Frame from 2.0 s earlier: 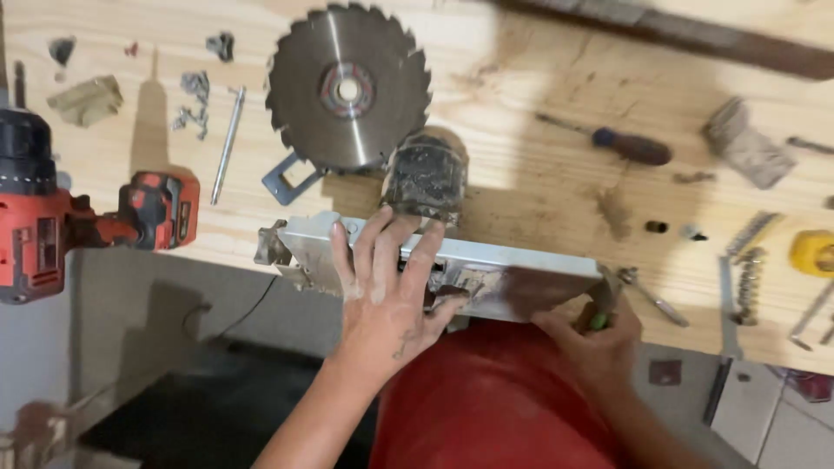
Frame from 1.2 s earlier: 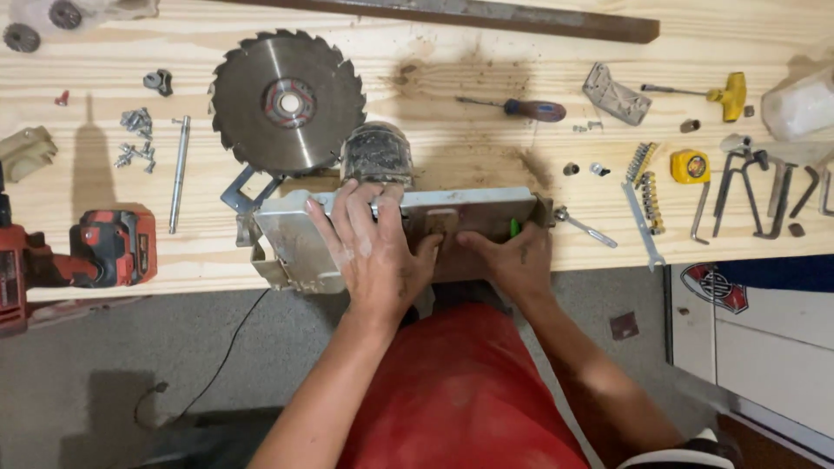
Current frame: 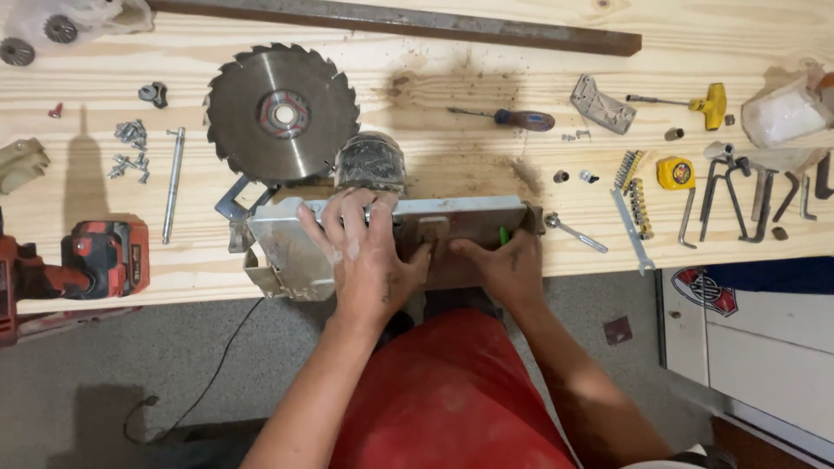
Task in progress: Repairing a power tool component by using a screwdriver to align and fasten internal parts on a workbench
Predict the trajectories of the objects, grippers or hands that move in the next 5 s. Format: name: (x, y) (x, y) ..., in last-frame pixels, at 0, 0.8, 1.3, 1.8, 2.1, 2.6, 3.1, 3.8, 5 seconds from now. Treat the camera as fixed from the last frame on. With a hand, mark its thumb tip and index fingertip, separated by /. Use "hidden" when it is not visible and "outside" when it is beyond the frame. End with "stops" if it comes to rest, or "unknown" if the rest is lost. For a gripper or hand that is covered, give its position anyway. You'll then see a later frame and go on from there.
circular saw body with metal base plate: (397, 232) (399, 238) (401, 238) (410, 232) (416, 229) (413, 229) (401, 234) (372, 236) (383, 241)
green-handled paintbrush: (504, 236) (500, 239) (502, 236) (500, 238) (505, 240) (507, 238) (502, 242) (507, 264) (480, 314)
left hand: (425, 243)/(391, 200) (417, 254)/(391, 205) (425, 253)/(399, 202) (460, 240)/(418, 188) (457, 254)/(422, 189) (407, 259)/(380, 177) (391, 267)/(364, 175) (243, 274)/(190, 221) (277, 260)/(272, 251)
right hand: (448, 239)/(495, 248) (444, 251)/(492, 255) (448, 249)/(494, 252) (467, 256)/(496, 239) (475, 251)/(501, 245) (479, 247)/(513, 263) (478, 254)/(499, 244) (465, 260)/(497, 266) (464, 261)/(470, 272)

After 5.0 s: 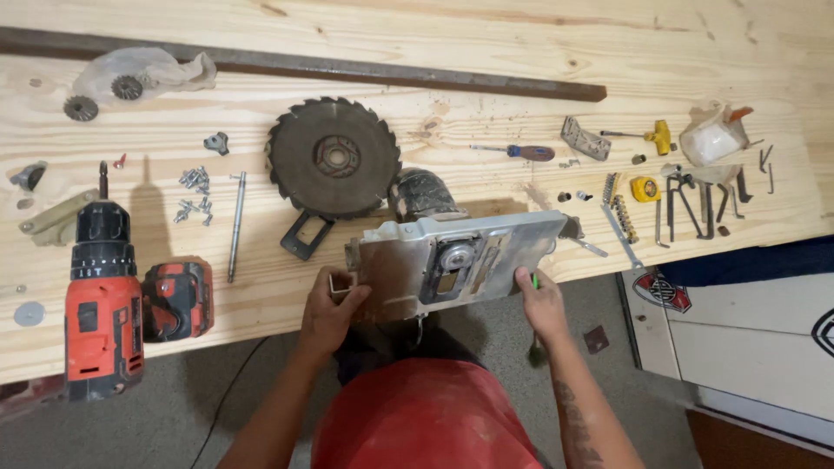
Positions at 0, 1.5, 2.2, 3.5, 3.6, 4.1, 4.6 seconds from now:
circular saw body with metal base plate: (450, 258) (463, 219) (472, 212) (457, 208) (464, 193) (504, 173) (501, 173)
green-handled paintbrush: (537, 313) (611, 272) (555, 137) (625, 232) (620, 203) (595, 165) (595, 165)
blue and red handled screwdriver: (515, 151) (515, 151) (515, 151) (515, 151) (515, 151) (513, 151) (573, 103)
left hand: (365, 282)/(350, 277) (373, 209)/(366, 226) (387, 203)/(339, 214) (414, 210)/(388, 177) (452, 197)/(425, 136) (465, 166)/(473, 122) (468, 161)/(472, 132)
right hand: (520, 268)/(518, 280) (553, 228)/(579, 228) (480, 169)/(483, 145) (568, 233)/(566, 212) (559, 218)/(559, 179) (548, 170)/(534, 140) (578, 100)/(581, 93)

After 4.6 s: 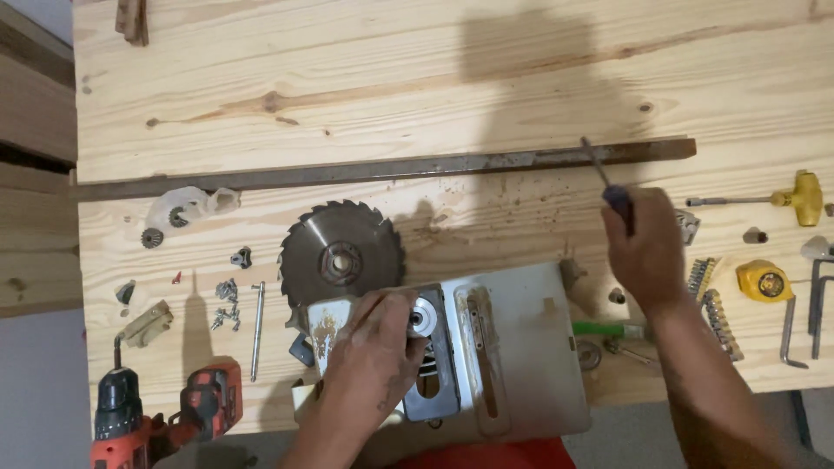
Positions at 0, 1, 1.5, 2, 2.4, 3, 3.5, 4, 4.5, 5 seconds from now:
circular saw body with metal base plate: (446, 361) (449, 355) (448, 350) (445, 354) (451, 355) (435, 352) (423, 356) stops
blue and red handled screwdriver: (615, 195) (491, 259) (485, 249) (492, 273) (493, 265) (457, 246) (426, 239) (418, 242) (421, 247) (484, 269)
left hand: (411, 338)/(409, 313) (412, 337)/(409, 310) (416, 337)/(405, 310) (422, 342)/(400, 307) (429, 341)/(412, 323) (418, 343)/(375, 319) (407, 345)/(364, 317) (410, 346)/(375, 310) (400, 339)/(388, 298) (396, 342)/(387, 310)
right hand: (603, 213)/(611, 199) (510, 263)/(479, 248) (491, 273)/(479, 247) (497, 296)/(492, 271) (505, 279)/(487, 263) (471, 258)/(456, 244) (441, 257)/(436, 245) (432, 269)/(437, 250) (431, 272)/(433, 253) (493, 298)/(495, 268)

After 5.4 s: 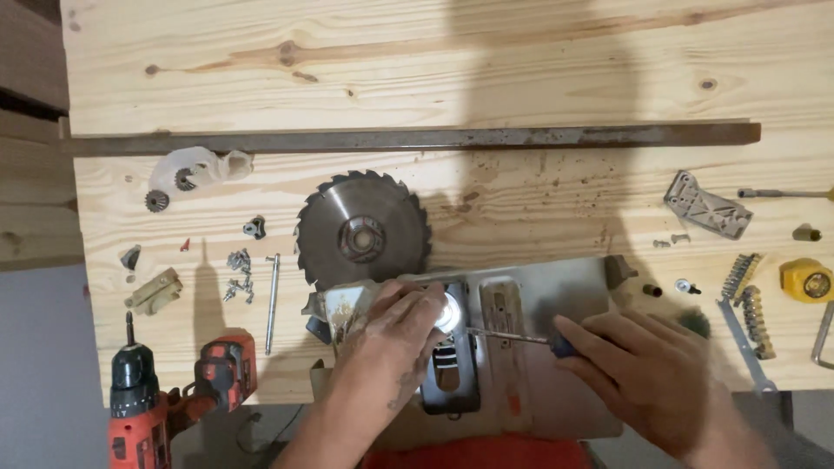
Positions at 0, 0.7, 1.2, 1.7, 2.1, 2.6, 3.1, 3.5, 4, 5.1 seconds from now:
circular saw body with metal base plate: (469, 354) (472, 344) (477, 346) (481, 347) (480, 347) (483, 344) (481, 348) (491, 345) (502, 347) (494, 352)
blue and red handled screwdriver: (558, 344) (525, 361) (512, 373) (508, 372) (510, 367) (503, 362) (505, 362) (573, 373) (578, 369) (668, 360)
left hand: (430, 332)/(444, 295) (440, 326)/(445, 294) (439, 323)/(450, 296) (430, 320)/(448, 296) (436, 321)/(442, 308) (439, 321)/(441, 305) (440, 323)/(438, 308) (454, 325)/(450, 304) (460, 326)/(450, 312) (449, 329)/(442, 316)
right hand: (561, 360)/(558, 323) (529, 388)/(530, 339) (517, 404)/(509, 354) (512, 406)/(502, 353) (531, 410)/(507, 352) (532, 419)/(500, 353) (533, 419)/(500, 353) (571, 396)/(566, 346) (580, 389)/(574, 340) (650, 371)/(673, 335)

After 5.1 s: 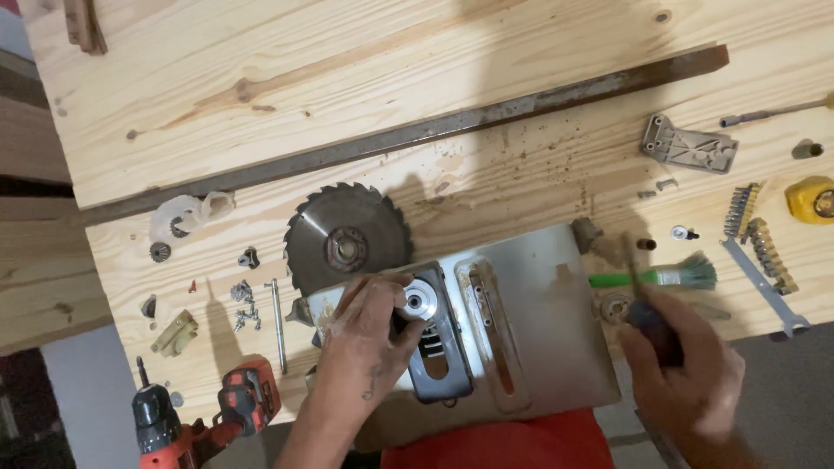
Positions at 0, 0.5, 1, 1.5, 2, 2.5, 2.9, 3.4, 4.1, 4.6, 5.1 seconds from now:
circular saw body with metal base plate: (459, 336) (458, 330) (446, 339) (442, 344) (441, 343) (441, 343) (442, 342) (452, 336) (450, 339) (450, 339) (455, 344)
blue and red handled screwdriver: (644, 314) (604, 313) (606, 326) (503, 359) (491, 359) (492, 360) (489, 357) (492, 355) (489, 339) (483, 340) (480, 350)
left hand: (414, 321)/(399, 310) (405, 321)/(394, 308) (403, 321)/(395, 313) (397, 324)/(386, 309) (402, 318)/(389, 298) (407, 319)/(391, 300) (400, 325)/(409, 284) (420, 330)/(418, 286) (403, 326)/(416, 299) (416, 334)/(421, 292) (410, 325)/(420, 294)
right hand: (628, 328)/(647, 288) (601, 332)/(622, 294) (596, 344)/(628, 317) (524, 392)/(503, 355) (498, 380)/(483, 335) (502, 372)/(487, 332) (499, 383)/(481, 334) (500, 365)/(465, 342) (515, 384)/(480, 326) (503, 374)/(482, 332) (487, 364)/(465, 328)

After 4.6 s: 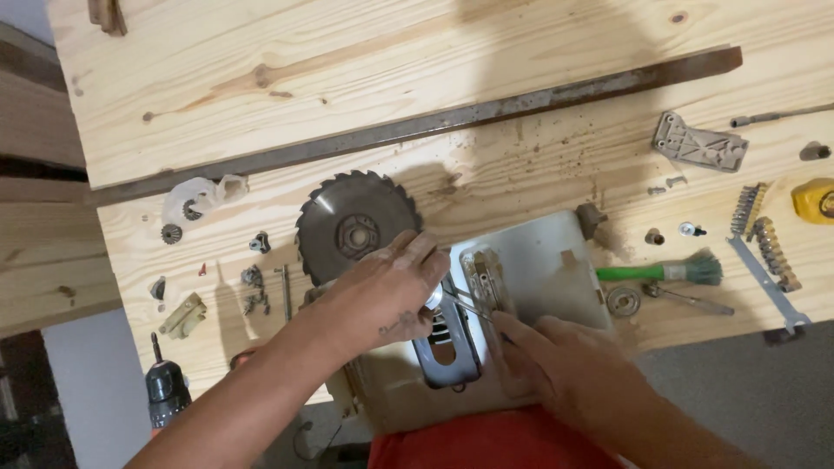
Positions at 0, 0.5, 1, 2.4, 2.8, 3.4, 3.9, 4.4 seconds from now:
circular saw body with metal base plate: (467, 323) (471, 328) (472, 331) (466, 339) (469, 342) stops
blue and red handled screwdriver: (498, 326) (498, 333) (502, 330) (461, 335) (476, 333) (470, 332) (516, 328) (503, 323)
left hand: (433, 318)/(439, 277) (427, 309)/(438, 279) (430, 318)/(435, 284) (406, 314)/(413, 298) (416, 309)/(431, 295) (413, 318)/(426, 286) (441, 319)/(422, 273) (463, 308)/(437, 266)
right hand: (518, 359)/(497, 318) (506, 345)/(482, 313) (511, 334)/(479, 318) (487, 373)/(461, 324) (495, 368)/(465, 323) (500, 375)/(467, 328) (535, 357)/(515, 321) (512, 354)/(496, 302)

